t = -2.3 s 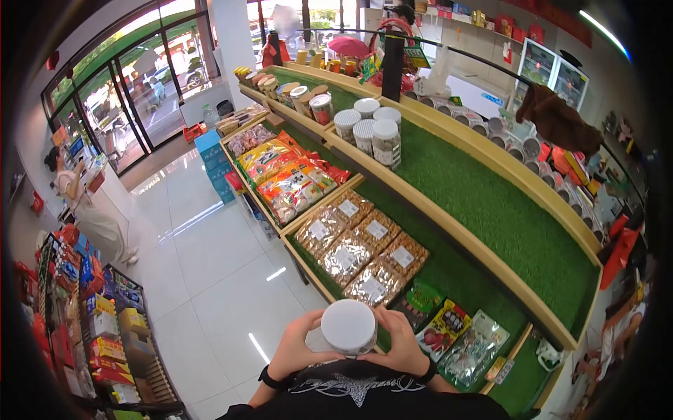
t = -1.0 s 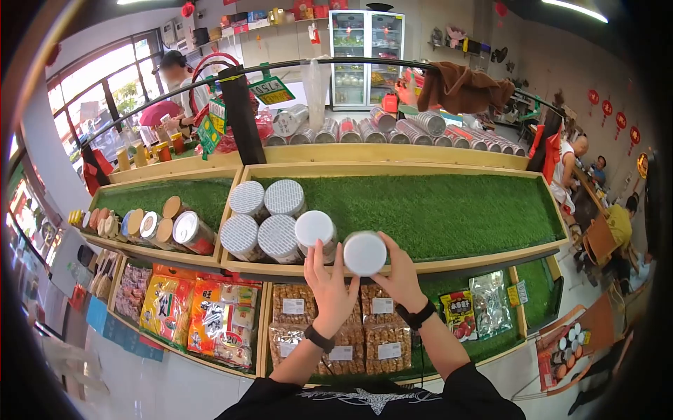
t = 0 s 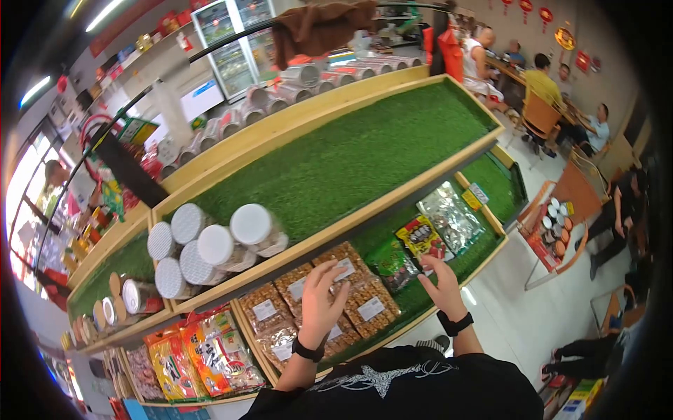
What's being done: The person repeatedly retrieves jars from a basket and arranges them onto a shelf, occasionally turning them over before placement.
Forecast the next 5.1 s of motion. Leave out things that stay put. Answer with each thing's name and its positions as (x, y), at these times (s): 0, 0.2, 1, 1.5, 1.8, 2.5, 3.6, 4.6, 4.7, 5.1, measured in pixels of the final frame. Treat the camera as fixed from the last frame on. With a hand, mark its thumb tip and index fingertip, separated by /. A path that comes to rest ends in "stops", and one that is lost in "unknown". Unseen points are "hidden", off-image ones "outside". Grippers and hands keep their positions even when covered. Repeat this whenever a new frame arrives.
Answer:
large clear jar with white lid: hidden (562, 211) (562, 211) (562, 211) (562, 211) (562, 211) (562, 211) (581, 189) (586, 183) (589, 179)
left hand: (345, 284)/(343, 270) (415, 298)/(417, 284) (544, 322)/(547, 312) (562, 296)/(565, 289) (574, 255)/(577, 248) (566, 222)/(567, 216) (574, 206)/(573, 202) (577, 199)/(578, 184) (582, 192)/(581, 176) (595, 190)/(583, 169)
right hand: (419, 278)/(423, 258) (449, 294)/(450, 283) (558, 337)/(561, 331) (573, 321)/(575, 318) (585, 281)/(586, 279) (582, 239)/(581, 238) (582, 218)/(582, 217) (579, 192)/(583, 186) (586, 184)/(589, 178) (597, 197)/(585, 177)

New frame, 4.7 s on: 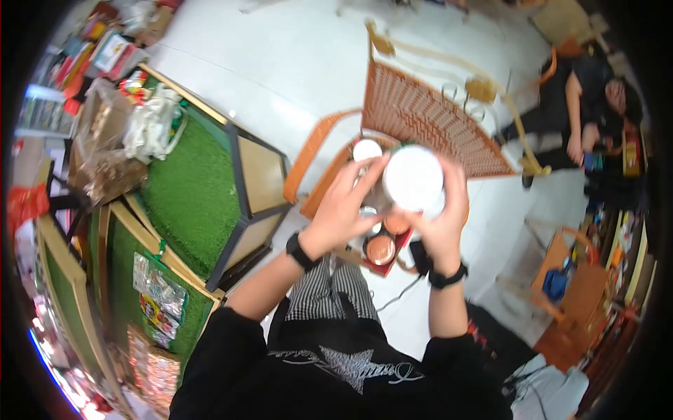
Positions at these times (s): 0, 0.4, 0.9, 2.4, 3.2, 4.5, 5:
large clear jar with white lid: (409, 182) (244, 362) outside hidden (104, 400) (95, 376) (95, 376)
left hand: (387, 214)/(384, 154) (267, 400)/(187, 350) outside unknown
right hand: (389, 209)/(430, 157) (286, 403)/(259, 314) outside unknown

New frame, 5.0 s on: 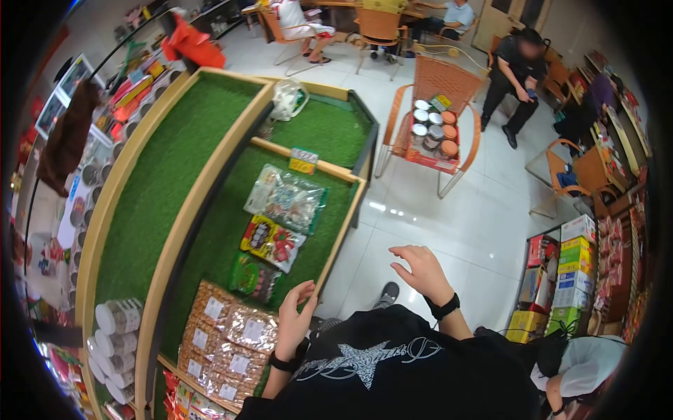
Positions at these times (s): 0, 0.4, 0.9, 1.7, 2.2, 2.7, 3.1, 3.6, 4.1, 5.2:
clear jar with orange lid: (448, 150) (448, 150) (448, 150) (448, 150) (448, 150) (448, 150) (447, 152) (446, 155) (449, 147) (463, 80)
left hand: (314, 298)/(310, 282) (403, 254)/(400, 238) (434, 200)/(432, 186) (416, 126)/(413, 118) (453, 107)/(449, 99) (445, 142)/(442, 135) (443, 159)/(440, 147) (444, 164)/(438, 150) (446, 157)/(443, 141) (474, 100)/(449, 81)
right hand: (393, 266)/(393, 253) (477, 250)/(479, 239) (482, 223)/(483, 216) (465, 141)/(466, 137) (476, 127)/(477, 125) (464, 150)/(465, 143) (450, 160)/(451, 146) (449, 162)/(451, 148) (453, 155)/(454, 140) (477, 91)/(459, 63)

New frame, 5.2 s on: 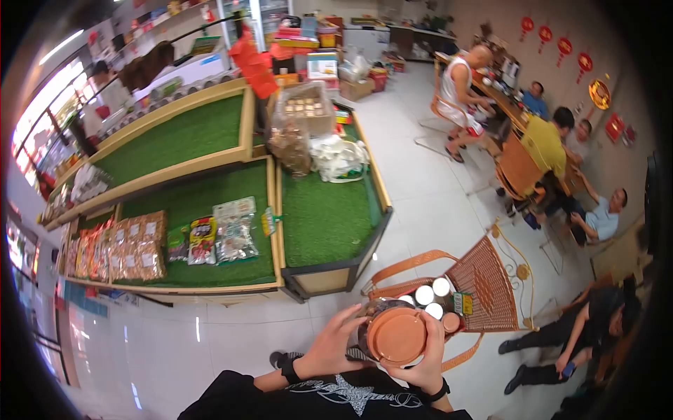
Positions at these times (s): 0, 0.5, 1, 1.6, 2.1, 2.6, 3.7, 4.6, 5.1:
clear jar with orange lid: (393, 335) (218, 369) (141, 365) (112, 250) (101, 200) (110, 169) (104, 171) stops
left hand: (373, 364)/(365, 316) (224, 396)/(208, 341) (159, 392)/(138, 349) (121, 284)/(109, 269) (116, 241)/(101, 218) (114, 187)/(110, 169) (109, 198)/(106, 184) (159, 281)/(170, 261) (207, 342)/(224, 321)
right hand: (380, 364)/(420, 314) (247, 403)/(247, 351) (171, 392)/(151, 331) (126, 272)/(141, 232) (111, 222)/(120, 184) (118, 180)/(121, 156) (118, 197)/(118, 177) (194, 340)/(201, 336) outside

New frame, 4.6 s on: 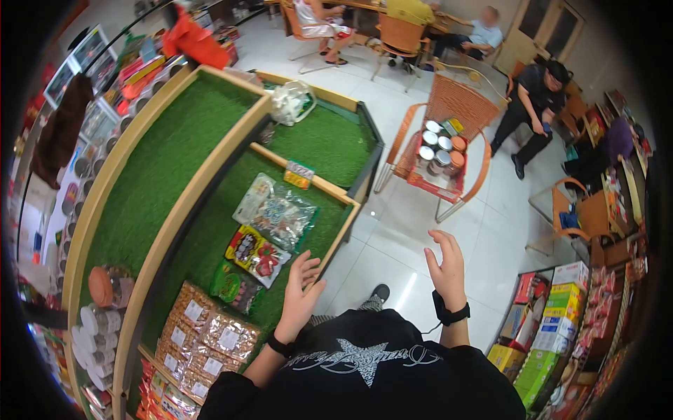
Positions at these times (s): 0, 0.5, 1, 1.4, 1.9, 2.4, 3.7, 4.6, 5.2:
clear jar with orange lid: (455, 162) (455, 162) (455, 162) (455, 162) (455, 162) (454, 161) (448, 175) (367, 286) (279, 279)
left hand: (323, 282)/(307, 252) (429, 246)/(416, 214) (456, 194)/(447, 168) (451, 135)/(444, 116) (463, 147)/(459, 143) (461, 160)/(448, 164) (455, 188)/(429, 163) (393, 281)/(343, 296) (303, 276)/(255, 287)
right hand: (429, 251)/(432, 233) (496, 265)/(500, 254) (505, 232)/(507, 224) (496, 175)/(499, 170) (483, 157)/(484, 154) (457, 172)/(454, 155) (461, 178)/(440, 153) (392, 281)/(344, 267) (305, 273)/(262, 256)

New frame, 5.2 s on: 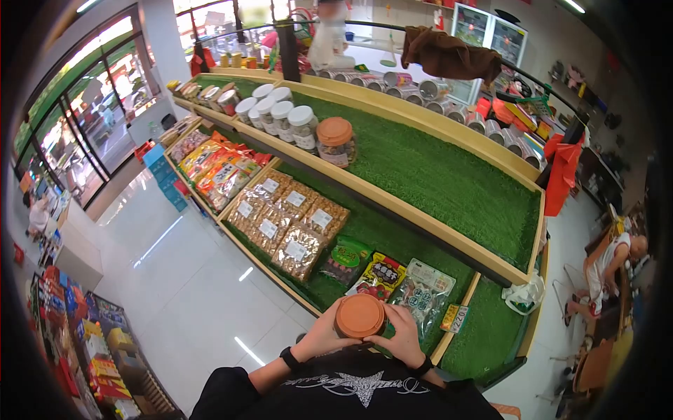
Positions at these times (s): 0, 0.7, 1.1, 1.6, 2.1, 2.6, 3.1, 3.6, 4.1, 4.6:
clear jar with orange lid: (360, 318) (378, 148) (376, 153) (374, 155) (374, 157) (374, 157) (374, 157) (374, 157) hidden hidden
left hand: (363, 341)/(353, 297) (366, 166)/(368, 121) (362, 155)/(364, 128) (343, 146)/(350, 127) (332, 142)/(334, 124) (336, 240)/(345, 233) (411, 401)/(428, 402) outside outside outside
right hand: (364, 341)/(382, 303) (372, 170)/(404, 139) (364, 164)/(398, 144) (364, 166)/(398, 139) (355, 172)/(396, 144) (380, 352)/(399, 348) outside outside outside outside

